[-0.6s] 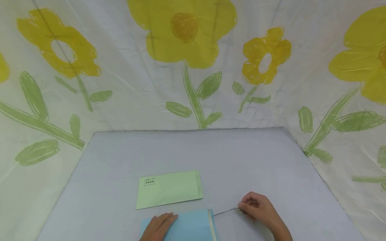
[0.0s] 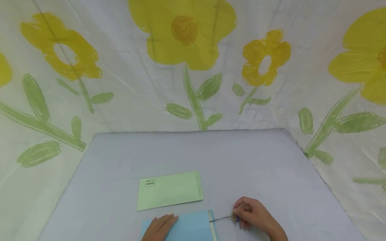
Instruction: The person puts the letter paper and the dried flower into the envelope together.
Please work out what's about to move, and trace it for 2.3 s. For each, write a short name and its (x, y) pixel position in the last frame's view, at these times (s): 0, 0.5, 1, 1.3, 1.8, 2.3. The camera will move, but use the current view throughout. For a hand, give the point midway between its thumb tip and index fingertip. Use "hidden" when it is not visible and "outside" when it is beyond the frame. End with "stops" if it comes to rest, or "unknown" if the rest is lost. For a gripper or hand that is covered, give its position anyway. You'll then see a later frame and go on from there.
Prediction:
dried purple flower sprig: (228, 217) (224, 219) (218, 221) (215, 222) (211, 223) hidden
right hand: (232, 212) (226, 213) (218, 214) (215, 214) (211, 216) (206, 216)

